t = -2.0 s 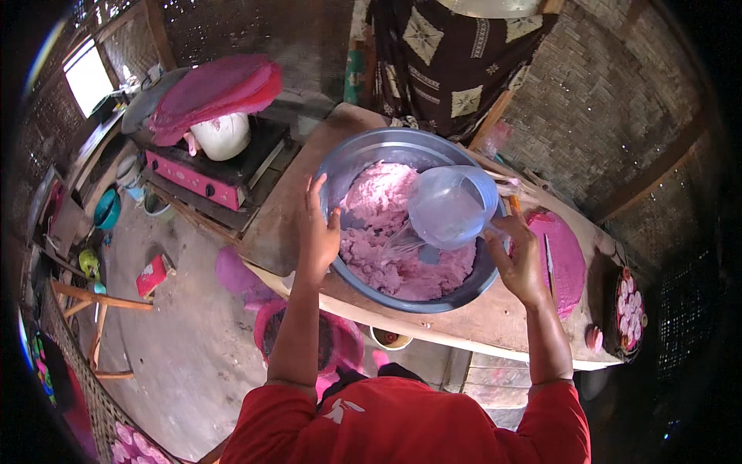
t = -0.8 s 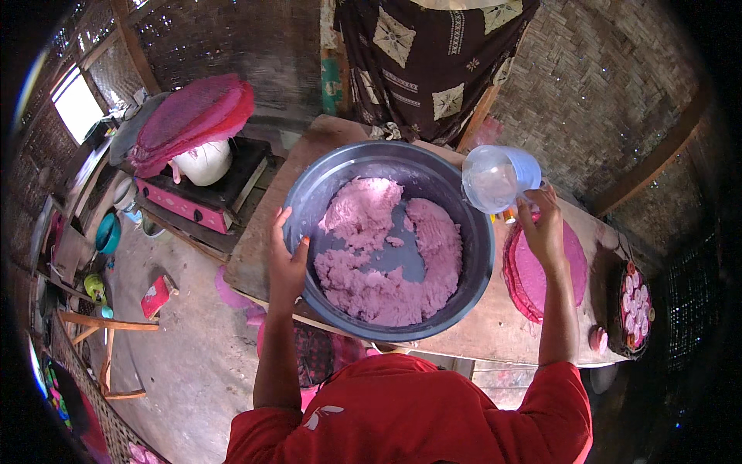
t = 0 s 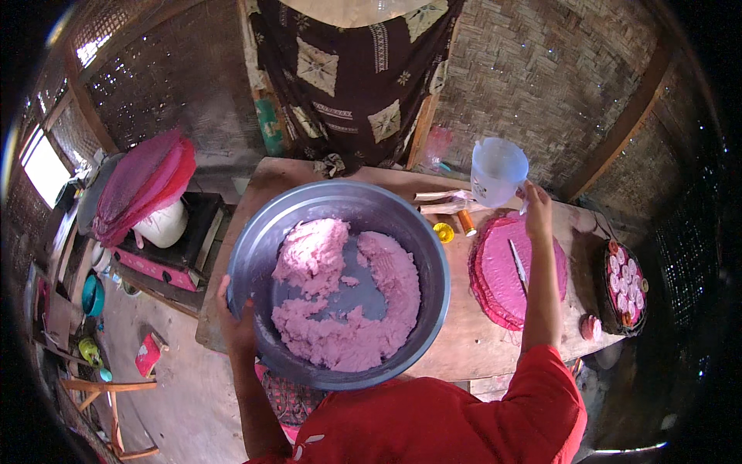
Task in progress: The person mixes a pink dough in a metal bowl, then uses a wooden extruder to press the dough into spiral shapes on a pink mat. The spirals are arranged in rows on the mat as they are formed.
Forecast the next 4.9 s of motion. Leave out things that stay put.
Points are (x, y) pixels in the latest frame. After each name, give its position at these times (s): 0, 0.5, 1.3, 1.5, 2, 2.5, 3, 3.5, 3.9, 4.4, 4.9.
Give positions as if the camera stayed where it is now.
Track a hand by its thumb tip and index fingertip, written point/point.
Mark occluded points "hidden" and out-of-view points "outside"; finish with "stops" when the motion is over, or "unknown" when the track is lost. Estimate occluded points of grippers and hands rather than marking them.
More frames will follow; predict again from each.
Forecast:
translucent blue plastic jug: (499, 172) (437, 154) (389, 167) stops
large blue-grey mixing bowl: (339, 284) (335, 283) (332, 284) (322, 282) (321, 269) (317, 271) (319, 271) (319, 271) (312, 272) (312, 280) (314, 285)
pink dough: (344, 299) (344, 299) (344, 299) (340, 293) (316, 298) (328, 301) (325, 298) (324, 294) (336, 293) (348, 307) (313, 308)
left hand: (249, 301)/(227, 277) (246, 301)/(223, 280) (253, 310)/(242, 289) (251, 300)/(237, 275) (238, 254)/(237, 232) (238, 257)/(237, 234) (237, 256)/(238, 231) (236, 256)/(237, 232) (236, 259)/(235, 234) (241, 256)/(247, 232) (242, 251)/(240, 233)
right hand: (526, 182)/(519, 186) (458, 162)/(451, 165) (311, 211)/(321, 219) (295, 231)/(306, 231) (323, 341)/(296, 297) (288, 283)/(267, 255) (341, 340)/(307, 319) (296, 295)/(292, 286) (307, 248)/(315, 244) (361, 271)/(372, 282) (317, 289)/(330, 291)

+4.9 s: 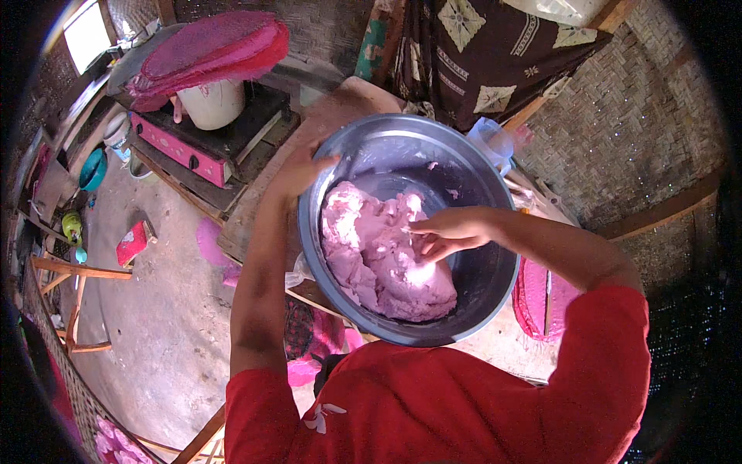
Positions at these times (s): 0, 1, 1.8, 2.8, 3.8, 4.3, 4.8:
left hand: (341, 163)/(336, 142) (318, 212)/(307, 181) (309, 210)/(301, 177) (315, 212)/(309, 170) (319, 213)/(312, 170) (323, 214)/(313, 187) (307, 207)/(299, 184)
right hand: (409, 235)/(409, 241) (403, 200)/(409, 193) (371, 277)/(355, 266) (421, 200)/(413, 204) (397, 276)/(389, 268) (400, 218)/(392, 208) (324, 222)/(313, 212)

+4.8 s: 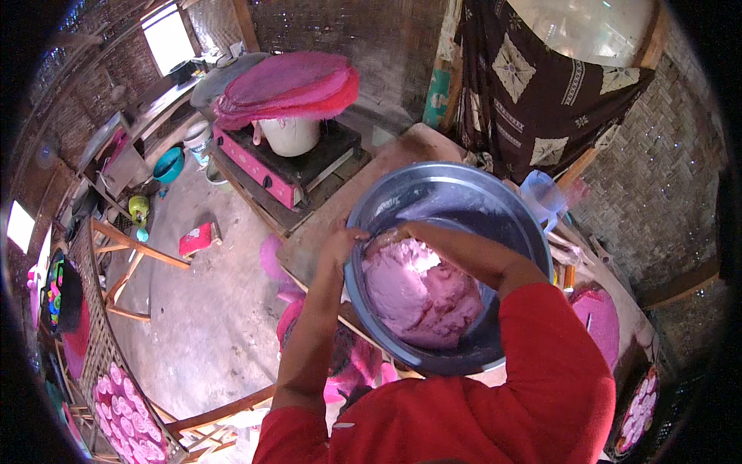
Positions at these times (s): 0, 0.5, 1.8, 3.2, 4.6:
pink dough: (420, 292) (447, 303) (427, 288) (427, 294) (430, 283)
left hand: (360, 240)/(358, 219) (369, 246)/(370, 211) (369, 236)/(371, 215) (361, 235)/(362, 200) (364, 241)/(370, 211)
right hand: (374, 256)/(367, 245) (475, 337)/(462, 313) (415, 284)/(413, 267) (376, 259)/(375, 257) (409, 307)/(394, 281)

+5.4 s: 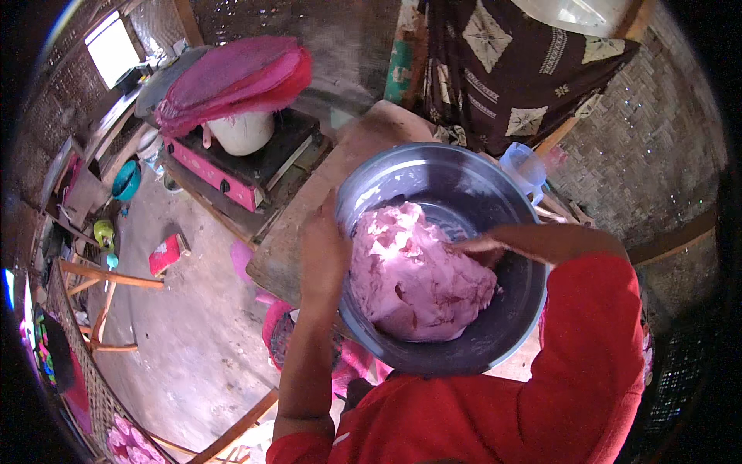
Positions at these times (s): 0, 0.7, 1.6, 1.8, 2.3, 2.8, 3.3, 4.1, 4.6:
pink dough: (417, 275) (405, 274) (404, 265) (403, 272) (411, 292) (402, 280) (405, 276) (396, 274) (401, 268)
left hand: (338, 224)/(334, 191) (348, 214)/(352, 180) (341, 213)/(344, 176) (343, 206)/(345, 176) (348, 202)/(352, 171) (342, 206)/(348, 174) (347, 205)/(351, 174) (345, 202)/(345, 172) (342, 197)/(344, 167)
right hand: (439, 248)/(438, 271) (411, 317)/(392, 282) (410, 192)/(400, 200) (365, 209)/(358, 212) (448, 345)/(426, 316) (381, 267)/(367, 246) (466, 245)/(448, 264) (382, 307)/(376, 281) (428, 241)/(427, 231)

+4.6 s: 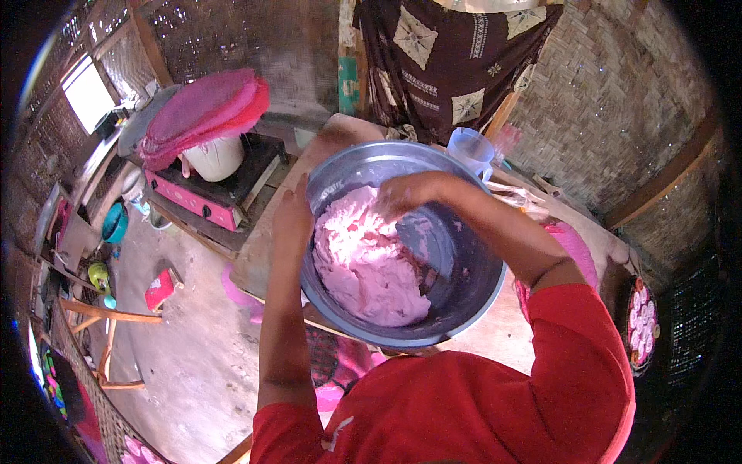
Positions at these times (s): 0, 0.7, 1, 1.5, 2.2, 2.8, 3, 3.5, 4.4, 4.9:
pink dough: (368, 259) (371, 256) (366, 258) (369, 258) (370, 259) (367, 255) (355, 243) (356, 243) (365, 246) (364, 256)
right hand: (388, 229)/(388, 222) (425, 287)/(430, 285) (386, 262)/(389, 258) (450, 239)/(449, 233) (410, 257)/(418, 269) (395, 279)/(384, 284) (378, 272)/(365, 269) (362, 278)/(342, 235) (373, 173)/(369, 189) (347, 289)/(332, 263)

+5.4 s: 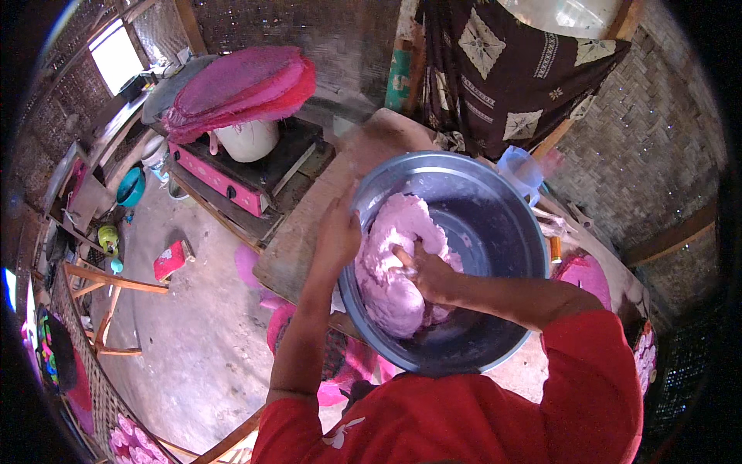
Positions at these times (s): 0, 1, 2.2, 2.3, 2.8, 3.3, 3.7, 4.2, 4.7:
pink dough: (401, 264) (404, 272) (409, 272) (409, 272) (409, 272) (409, 272) (408, 278) (407, 286) (407, 277)
left hand: (356, 214)/(353, 183) (348, 206)/(343, 181) (342, 214)/(338, 188) (342, 211)/(336, 186) (344, 211)/(339, 185) (352, 211)/(345, 185) (350, 205)/(347, 178) (358, 206)/(358, 184) (354, 206)/(353, 183)
right hand: (404, 276)/(391, 259) (365, 226)/(361, 228) (477, 192)/(466, 188) (490, 165)/(494, 172) (495, 159)/(505, 162) (424, 199)/(424, 209) (367, 222)/(371, 236) (432, 308)/(419, 272) (407, 277)/(389, 250)

